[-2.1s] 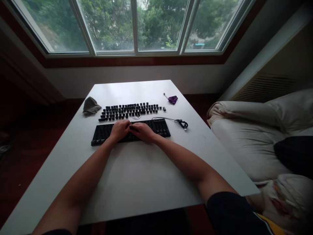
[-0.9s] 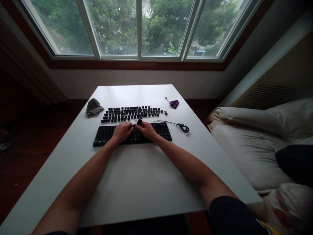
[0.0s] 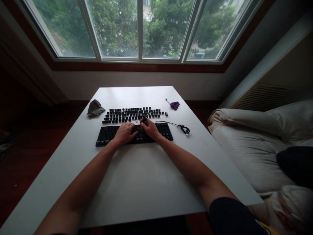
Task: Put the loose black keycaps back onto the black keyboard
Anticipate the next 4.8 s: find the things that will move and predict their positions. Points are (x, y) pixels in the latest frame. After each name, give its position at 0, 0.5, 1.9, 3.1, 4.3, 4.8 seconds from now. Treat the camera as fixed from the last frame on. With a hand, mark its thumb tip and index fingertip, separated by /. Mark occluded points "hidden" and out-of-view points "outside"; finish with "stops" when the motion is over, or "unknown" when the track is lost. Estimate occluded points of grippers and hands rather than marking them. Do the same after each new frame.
black keycap puller: (144, 120) (150, 117) (155, 115) (151, 118) (145, 121) (144, 121)
left hand: (137, 133)/(135, 130) (140, 134)/(137, 127) (142, 137)/(144, 131) (129, 125)/(128, 129) (141, 137)/(139, 133) (141, 137)/(138, 132)
right hand: (141, 124)/(141, 123) (146, 119)/(146, 119) (153, 113)/(150, 113) (147, 118)/(145, 118) (142, 122)/(142, 124) (140, 125)/(141, 127)

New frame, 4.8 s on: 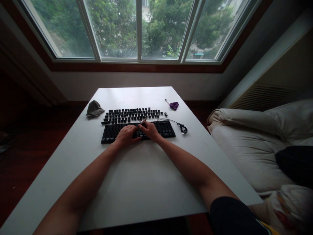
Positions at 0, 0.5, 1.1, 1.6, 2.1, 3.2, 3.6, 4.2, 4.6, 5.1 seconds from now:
left hand: (140, 138)/(137, 133) (140, 138)/(137, 133) (140, 138)/(138, 133) (139, 135)/(138, 133) (135, 133)/(136, 134) stops
right hand: (139, 126)/(141, 127) (139, 125)/(140, 128) (137, 129)/(138, 130) (138, 129)/(139, 130) (136, 133)/(137, 132) (137, 130)/(139, 131) (138, 128)/(140, 129) (139, 125)/(141, 127) stops

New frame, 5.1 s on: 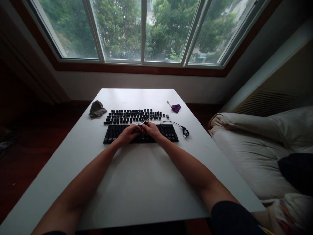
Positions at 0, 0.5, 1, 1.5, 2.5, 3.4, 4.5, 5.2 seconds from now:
left hand: (138, 134)/(141, 131) (137, 131)/(138, 128) (129, 123)/(129, 120) (134, 121)/(136, 120) (139, 126)/(139, 126) (136, 132)/(137, 129) (138, 136)/(140, 134) (140, 136)/(140, 135)

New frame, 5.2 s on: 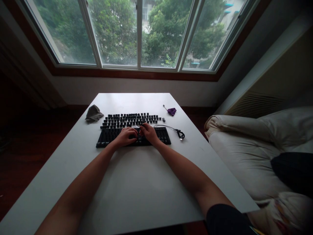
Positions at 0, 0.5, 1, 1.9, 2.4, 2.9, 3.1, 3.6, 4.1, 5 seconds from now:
right hand: (141, 127)/(142, 129) (137, 131)/(139, 133) (138, 131)/(139, 132) (136, 134)/(136, 136) (138, 131)/(139, 133) stops

